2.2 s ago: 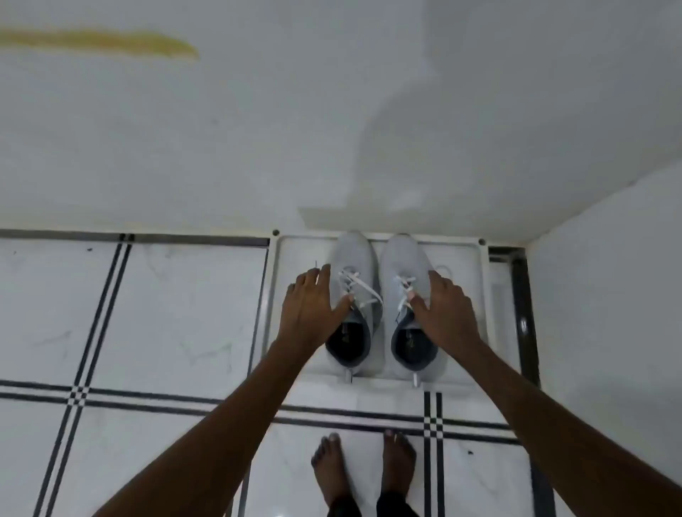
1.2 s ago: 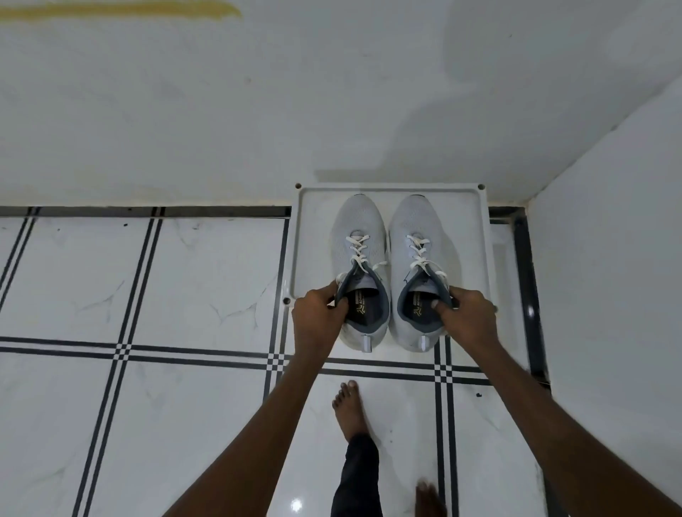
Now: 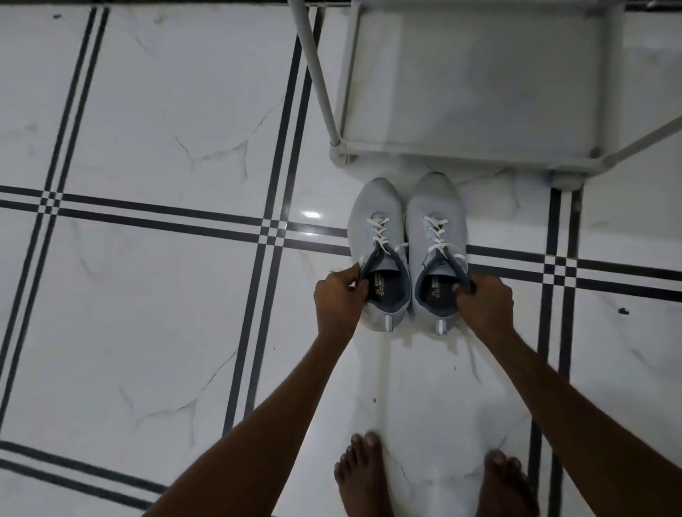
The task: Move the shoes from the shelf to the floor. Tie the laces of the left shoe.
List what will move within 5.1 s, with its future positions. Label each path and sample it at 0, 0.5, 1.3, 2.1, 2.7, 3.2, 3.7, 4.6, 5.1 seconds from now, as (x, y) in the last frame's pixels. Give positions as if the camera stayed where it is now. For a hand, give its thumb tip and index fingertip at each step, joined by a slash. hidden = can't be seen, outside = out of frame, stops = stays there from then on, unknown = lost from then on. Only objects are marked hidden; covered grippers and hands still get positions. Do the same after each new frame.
grey sneaker with white laces: (379, 254) (334, 244) (327, 246) (327, 242) (330, 238) (330, 255) (327, 257) (333, 262) (332, 263)
left hand: (364, 281)/(365, 268) (318, 275)/(318, 257) (293, 238)/(294, 241) (294, 229)/(285, 253) (295, 219)/(294, 209) (294, 235)/(300, 232) (333, 231)/(340, 232) (316, 226)/(323, 226) (330, 224)/(330, 235)
right hand: (459, 290)/(459, 294) (385, 253)/(384, 235) (354, 210)/(348, 207) (346, 222)/(342, 224) (353, 215)/(346, 214) (364, 228)/(356, 225) (322, 203)/(316, 208) (358, 249)/(352, 249) (336, 238)/(327, 242)

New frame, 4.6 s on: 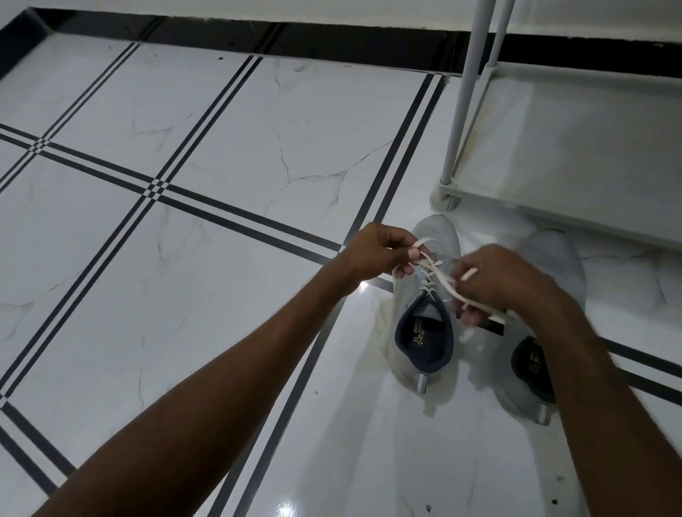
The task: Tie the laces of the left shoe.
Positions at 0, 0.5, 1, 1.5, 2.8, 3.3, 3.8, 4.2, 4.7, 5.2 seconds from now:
grey sneaker with white laces: (425, 300) (426, 300) (426, 298) (426, 298) (409, 299) stops
left hand: (413, 254)/(419, 257) (432, 254)/(428, 267) (415, 276)/(416, 270) (395, 248)/(411, 258) (378, 280)/(375, 264) (393, 295)/(395, 293) (373, 308)/(376, 311) (363, 301)/(366, 310) (400, 263)/(405, 274) (402, 282)/(407, 283)
right hand: (459, 293)/(451, 291) (433, 273)/(423, 275) (431, 270)/(419, 273) (479, 259)/(472, 252) (464, 290)/(461, 272) (432, 302)/(432, 306) (444, 312)/(437, 311) (447, 314)/(449, 317) (417, 276)/(414, 276) (412, 284)/(404, 269)

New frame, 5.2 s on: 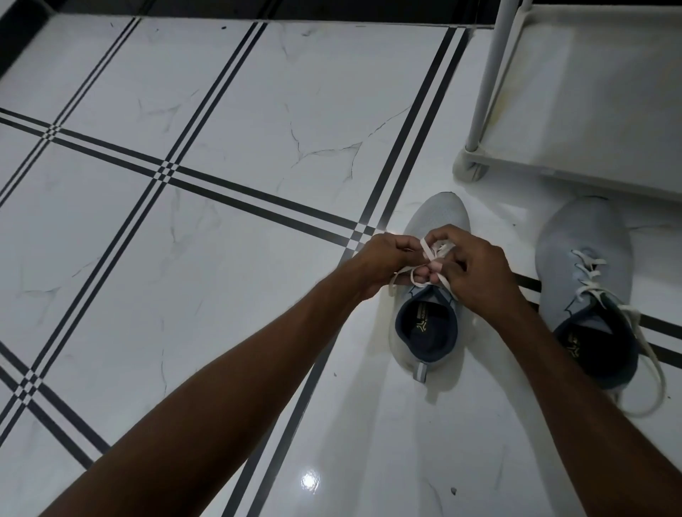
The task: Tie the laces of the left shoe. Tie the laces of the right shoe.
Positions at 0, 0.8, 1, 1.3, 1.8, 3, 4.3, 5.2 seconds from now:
grey sneaker with white laces: (432, 282) (432, 284) (433, 286) (431, 290) (433, 287) (430, 290) (447, 291) (447, 291)
grey sneaker with white laces: (588, 293) (588, 293) (588, 293) (588, 293) (588, 293) (588, 293) (616, 301) (623, 301)
left hand: (423, 260)/(430, 261) (434, 268)/(429, 267) (431, 265)/(426, 267) (428, 269)/(435, 272) (399, 262)/(410, 267) (397, 283)/(405, 290) (604, 239)/(611, 253) (677, 258)/(650, 286)
right hand: (436, 262)/(427, 246) (441, 267)/(442, 257) (447, 264)/(430, 260) (443, 269)/(439, 268) (476, 246)/(468, 238) (467, 255)/(452, 256) (674, 311)/outside (677, 242)/(653, 206)

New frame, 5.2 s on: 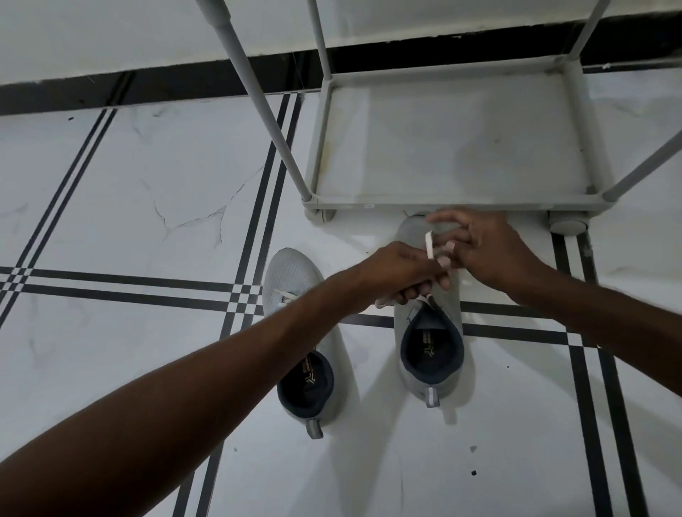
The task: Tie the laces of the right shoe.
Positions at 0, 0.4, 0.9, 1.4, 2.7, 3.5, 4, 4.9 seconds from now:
left hand: (448, 262)/(443, 287) (403, 262)/(416, 258) (414, 264)/(416, 259) (397, 256)/(403, 259) (377, 316)/(382, 314) (392, 290)/(397, 294) (414, 286)/(427, 272) (425, 292)/(425, 297)
right hand: (452, 247)/(427, 224) (434, 274)/(419, 274) (435, 266)/(419, 272) (455, 239)/(447, 248) (479, 311)/(468, 309) (465, 314)/(460, 315) (439, 291)/(422, 276) (433, 294)/(437, 290)

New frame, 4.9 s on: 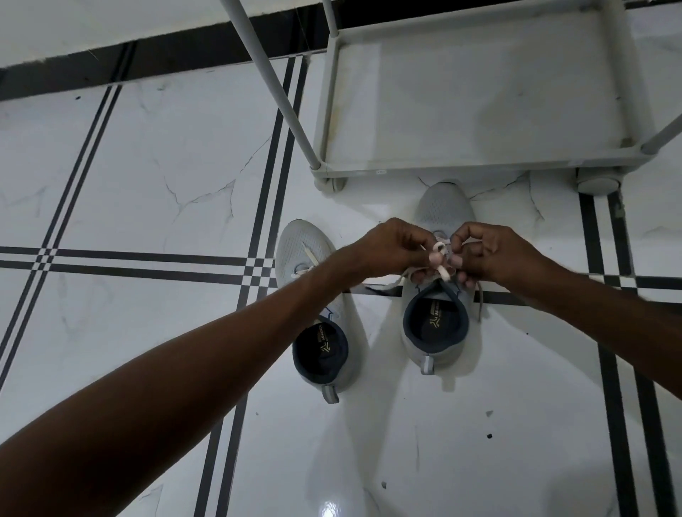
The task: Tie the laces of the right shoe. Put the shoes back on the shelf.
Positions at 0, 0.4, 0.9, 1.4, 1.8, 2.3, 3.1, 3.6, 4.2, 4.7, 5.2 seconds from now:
grey sneaker with white laces: (313, 305) (313, 305) (313, 305) (313, 305) (313, 305) (313, 305) (313, 305) (313, 305) (311, 304) (333, 286) hidden
grey sneaker with white laces: (440, 274) (439, 274) (438, 275) (439, 271) (439, 273) (440, 273) (439, 274) (436, 284) (426, 279) (417, 276) hidden
left hand: (440, 258)/(441, 263) (438, 248)/(440, 247) (397, 294)/(394, 299) (424, 263)/(425, 265) (401, 287)/(396, 280) (415, 299)/(408, 283) (382, 297)/(387, 306) (379, 307)/(381, 316) (317, 353)/(301, 329) (317, 338)/(319, 316) unknown
right hand: (449, 261)/(453, 257) (444, 259)/(431, 259) (485, 255)/(480, 261) (458, 242)/(451, 234) (468, 260)/(459, 259) (470, 269)/(456, 258) (501, 275)/(474, 265) (488, 278)/(473, 275) (426, 322)/(444, 299) (439, 321)/(443, 292) unknown

